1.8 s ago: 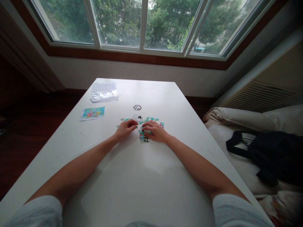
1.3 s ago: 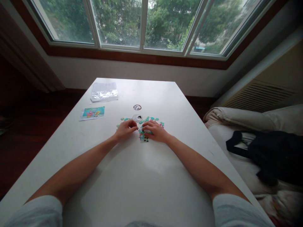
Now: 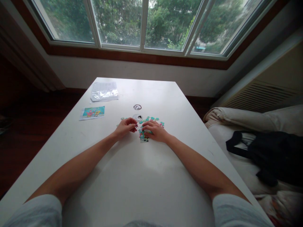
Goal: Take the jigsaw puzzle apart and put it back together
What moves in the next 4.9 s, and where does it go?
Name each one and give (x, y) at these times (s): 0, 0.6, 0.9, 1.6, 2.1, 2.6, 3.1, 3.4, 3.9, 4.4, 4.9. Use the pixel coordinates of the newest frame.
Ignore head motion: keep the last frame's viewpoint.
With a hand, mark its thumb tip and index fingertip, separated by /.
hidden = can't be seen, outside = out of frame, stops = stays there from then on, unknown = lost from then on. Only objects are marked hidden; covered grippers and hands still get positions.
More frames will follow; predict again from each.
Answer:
pink and teal puzzle piece: (136, 125) (136, 123) (137, 124) (139, 129) (139, 126) (139, 131) stops
left hand: (138, 125)/(137, 124) (137, 123)/(135, 122) (137, 124)/(136, 124) (135, 131)/(140, 130) (136, 128)/(141, 127) (137, 131)/(139, 132) (139, 132)/(140, 133) (139, 132)/(140, 133) (140, 132)/(140, 133) (140, 131)/(139, 132) (138, 131)/(138, 132)

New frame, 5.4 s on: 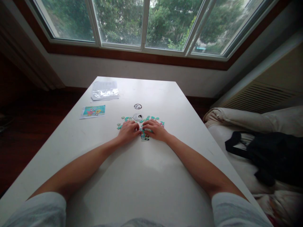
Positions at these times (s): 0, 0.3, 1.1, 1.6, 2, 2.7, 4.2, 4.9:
left hand: (140, 131)/(138, 131) (139, 131)/(138, 130) (140, 131)/(137, 131) (128, 118)/(129, 119) (124, 118)/(128, 119) (126, 120)/(129, 120) (133, 124)/(134, 119) (132, 124)/(134, 119)
right hand: (145, 132)/(142, 130) (144, 133)/(142, 131) (144, 133)/(142, 130) (145, 133)/(142, 130) (145, 133)/(142, 130) (145, 133)/(142, 130) (161, 115)/(158, 117) (164, 128)/(161, 126)

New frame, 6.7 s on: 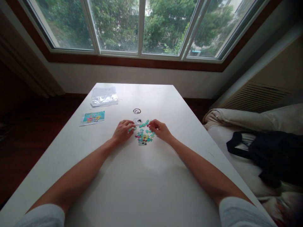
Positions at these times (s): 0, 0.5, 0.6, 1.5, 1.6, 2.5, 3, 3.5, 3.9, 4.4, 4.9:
pink puzzle piece: (148, 126) (143, 131) (143, 132) (138, 138) stops
left hand: (134, 129)/(136, 128) (140, 131)/(141, 131) (141, 131)/(141, 132) (137, 135)/(135, 138) (137, 135)/(135, 138) (138, 137)/(134, 139) (137, 135)/(133, 137) (138, 137)/(133, 138) (137, 136)/(133, 138) stops
right hand: (149, 127)/(149, 126) (143, 133)/(147, 131) (143, 134)/(147, 132) (143, 140)/(142, 136) (143, 140)/(143, 136) (143, 140)/(143, 136) (144, 140)/(143, 136) (144, 139)/(143, 136) (144, 137)/(143, 136) (159, 123)/(159, 124) (159, 130)/(159, 130)

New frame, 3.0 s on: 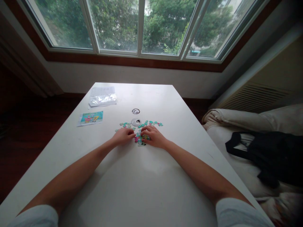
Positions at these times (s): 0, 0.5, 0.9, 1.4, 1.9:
right hand: (142, 140)/(141, 137) (142, 140)/(141, 136) (142, 138)/(142, 137) (158, 123)/(157, 124) (158, 131)/(157, 131)

